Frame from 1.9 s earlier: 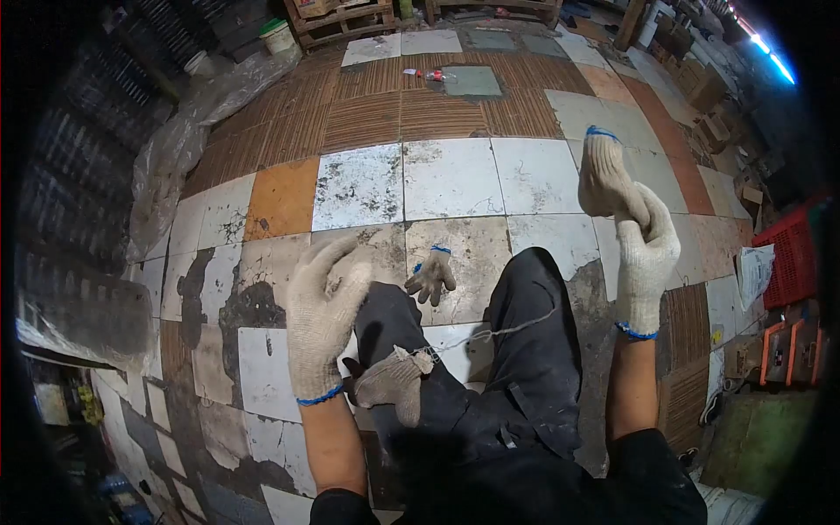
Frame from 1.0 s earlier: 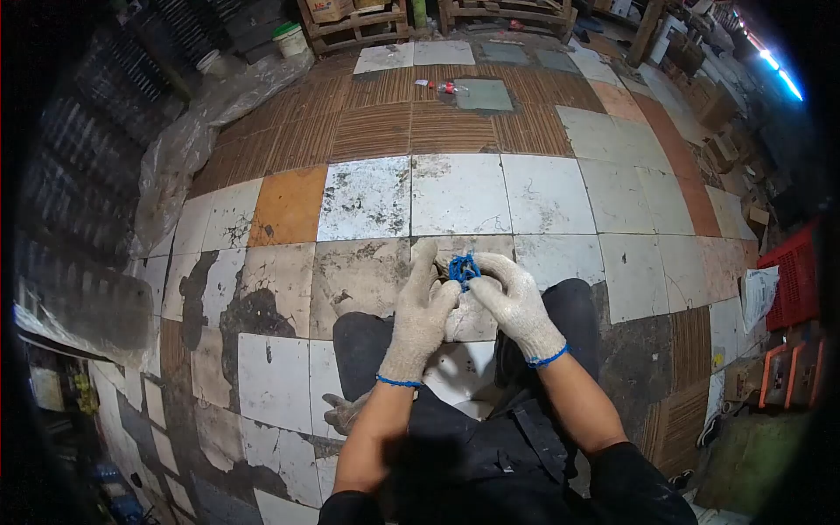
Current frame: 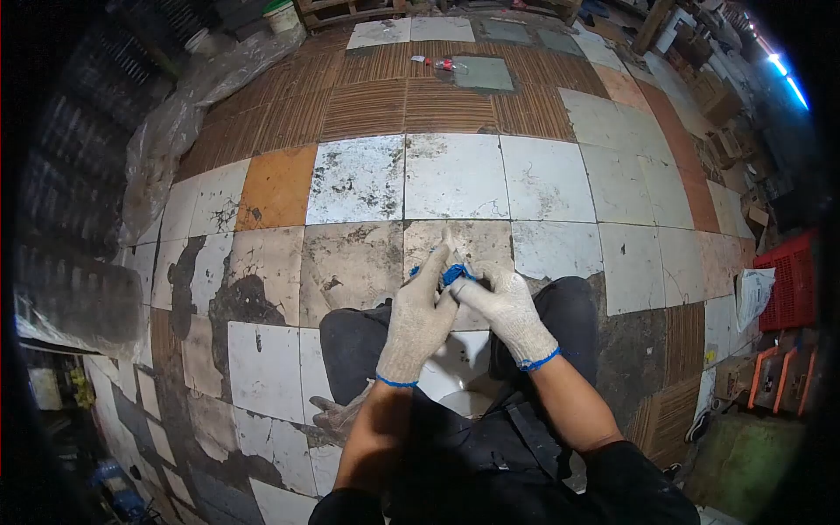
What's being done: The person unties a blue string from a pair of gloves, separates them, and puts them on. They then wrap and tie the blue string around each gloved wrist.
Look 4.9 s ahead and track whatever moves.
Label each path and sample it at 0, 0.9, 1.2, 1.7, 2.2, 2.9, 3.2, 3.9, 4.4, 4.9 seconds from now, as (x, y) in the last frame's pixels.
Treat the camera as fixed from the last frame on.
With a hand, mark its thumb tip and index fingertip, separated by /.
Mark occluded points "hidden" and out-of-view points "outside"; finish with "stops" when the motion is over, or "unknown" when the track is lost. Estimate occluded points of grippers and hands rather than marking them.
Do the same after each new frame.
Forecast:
dirty knit work glove with blue cuff: (454, 276) (449, 284) (442, 285) (439, 278) (449, 280) (416, 279) (455, 292) (433, 271) (440, 294) (438, 270)
left hand: (449, 290)/(441, 250) (448, 296)/(425, 265) (425, 291)/(414, 265) (440, 289)/(415, 263) (447, 285)/(434, 262) (463, 310)/(475, 292) (450, 310)/(449, 302) (423, 258)/(447, 255) (462, 288)/(457, 289) (441, 235)/(448, 222)
right hand: (461, 284)/(462, 275) (467, 278)/(467, 277) (466, 275)/(473, 279) (450, 291)/(455, 292) (451, 288)/(449, 307) (457, 296)/(461, 288) (469, 281)/(479, 292) (437, 304)/(450, 311) (463, 283)/(471, 296) (443, 308)/(456, 302)

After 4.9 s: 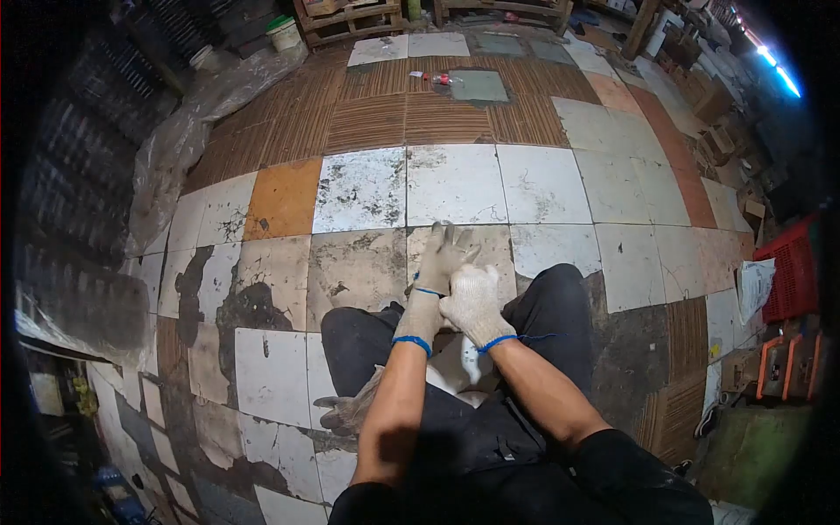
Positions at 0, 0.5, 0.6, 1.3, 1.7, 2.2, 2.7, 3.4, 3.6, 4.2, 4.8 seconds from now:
dirty knit work glove with blue cuff: (440, 262) (425, 268) (431, 267) (422, 267) (437, 256) (453, 245) (414, 246) (412, 242) (431, 251) (423, 221) (439, 230)
left hand: (441, 229)/(448, 219) (421, 232)/(450, 231) (429, 229)/(468, 230) (419, 225)/(456, 226) (453, 266)/(447, 255) (443, 229)/(469, 229) (382, 200)/(412, 188) (380, 204)/(423, 200) (438, 198)/(467, 208) (421, 175)/(436, 184) (472, 207)/(434, 201)
right hand: (445, 298)/(458, 292) (430, 319)/(442, 319) (432, 320)/(445, 317) (430, 313)/(450, 311) (450, 261)/(456, 233) (439, 292)/(431, 282) (438, 245)/(450, 212) (426, 286)/(434, 287) (428, 303)/(441, 306) (432, 286)/(442, 292) (459, 245)/(463, 220)

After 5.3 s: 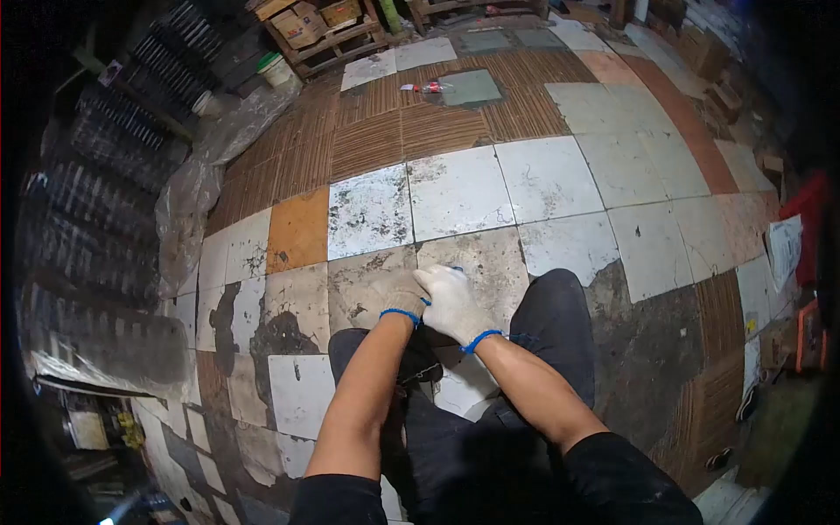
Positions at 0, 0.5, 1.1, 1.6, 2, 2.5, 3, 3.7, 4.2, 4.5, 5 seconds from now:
dirty knit work glove with blue cuff: (396, 294) (403, 303) (445, 268) (434, 284) (371, 303) (368, 332) (416, 298) (419, 305) (368, 286) (377, 297) (376, 296)
left hand: (427, 286)/(416, 281) (434, 323)/(436, 308) (467, 253)/(475, 247) (424, 262)/(438, 254) (350, 252)/(352, 230) (333, 319)/(334, 271) (407, 265)/(428, 254) (414, 274)/(429, 283) (319, 248)/(332, 224) (312, 271)/(318, 232) (338, 274)/(368, 248)
right hand: (423, 297)/(415, 274) (423, 293)/(413, 285) (404, 293)/(397, 286) (391, 344)/(381, 338) (402, 334)/(387, 288) (405, 347)/(398, 305) (420, 345)/(436, 374) (430, 363)/(448, 365) (410, 319)/(407, 283) (413, 318)/(396, 297) (394, 357)/(414, 353)

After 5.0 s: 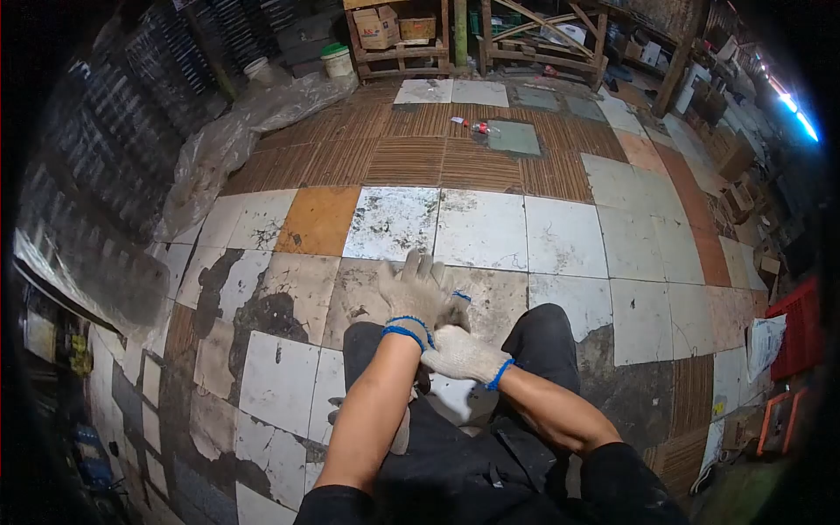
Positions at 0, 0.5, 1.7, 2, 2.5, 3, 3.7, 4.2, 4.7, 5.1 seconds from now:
dirty knit work glove with blue cuff: (417, 293) (427, 301) (415, 334) (429, 342) (469, 317) (412, 281) (421, 295) (418, 291) (419, 298) (426, 296)
dirty knit work glove with frayed blue cuff: (457, 308) (457, 308) (457, 308) (457, 308) (457, 308) (457, 308) (447, 315) (486, 259) (467, 282) (458, 266)
left hand: (387, 263)/(422, 248) (412, 262)/(440, 258) (451, 325)/(434, 329) (457, 317)/(471, 326) (482, 304)/(483, 316) (444, 244)/(441, 234) (452, 274)/(445, 290) (453, 275)/(453, 278) (464, 293)/(463, 285) (468, 270)/(460, 265)
right hand: (419, 353)/(434, 355) (419, 370)/(438, 374) (443, 349)/(438, 337) (441, 340)/(432, 333) (435, 339)/(423, 331) (515, 264)/(508, 249) (455, 311)/(470, 315) (487, 264)/(492, 264) (493, 282)/(488, 271) (504, 271)/(498, 285)

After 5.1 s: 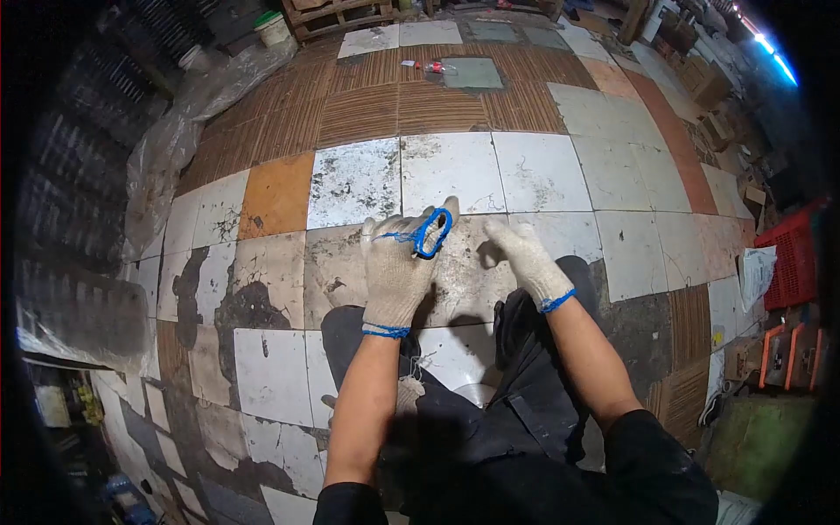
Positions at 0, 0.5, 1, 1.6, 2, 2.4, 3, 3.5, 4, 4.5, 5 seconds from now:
dirty knit work glove with blue cuff: (396, 273) (431, 280) (416, 273) (400, 275) (399, 271) (411, 269) (408, 266) (426, 274) (445, 287) (418, 279) (466, 285)
dirty knit work glove with frayed blue cuff: (428, 234) (466, 235) (455, 242) (443, 243) (438, 240) (443, 236) (427, 231) (456, 237) (471, 236) (424, 236) (443, 241)
left hand: (441, 235)/(431, 229) (473, 253)/(453, 218) (455, 236)/(454, 242) (437, 240)/(424, 222) (424, 235)/(420, 227) (434, 232)/(427, 224) (429, 231)/(425, 227) (449, 250)/(446, 229) (464, 269)/(460, 245) (432, 256)/(428, 224) (500, 271)/(512, 253)
right hand: (484, 227)/(479, 242) (475, 230)/(474, 241) (454, 234)/(454, 251) (446, 249)/(460, 247) (465, 238)/(471, 232) (457, 241)/(471, 245) (447, 217)/(422, 250) (478, 199)/(451, 202) (505, 200)/(459, 217) (430, 243)/(413, 245) (456, 234)/(438, 229)

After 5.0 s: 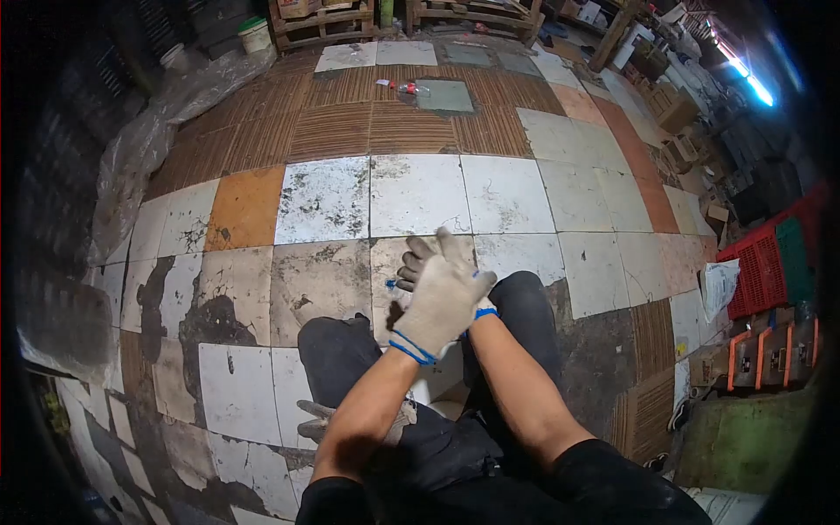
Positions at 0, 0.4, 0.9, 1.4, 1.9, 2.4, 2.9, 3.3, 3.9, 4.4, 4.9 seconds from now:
dirty knit work glove with blue cuff: (442, 302) (452, 309) (461, 316) (468, 317) (425, 306) (392, 313) (379, 289) (407, 259) (401, 262) (407, 264) (424, 278)
dirty knit work glove with frayed blue cuff: (423, 260) (451, 229) (470, 222) (472, 216) (452, 204) (419, 227) (387, 178) (434, 172) (432, 185) (433, 175) (457, 176)
left hand: (475, 289)/(486, 272) (500, 298)/(514, 276) (513, 310)/(527, 282) (519, 310)/(535, 286) (483, 294)/(487, 271) (382, 247)/(382, 212) (370, 221)/(376, 204) (425, 224)/(435, 232) (426, 223)/(437, 232) (413, 217)/(424, 214) (461, 258)/(447, 260)
right hand: (432, 253)/(414, 248) (480, 193)/(438, 185) (525, 190)/(443, 182) (502, 184)/(462, 165) (481, 162)/(424, 138) (366, 202)/(368, 143) (398, 119)/(369, 94) (434, 128)/(421, 125) (447, 127)/(406, 134) (477, 139)/(431, 121) (466, 137)/(437, 139)

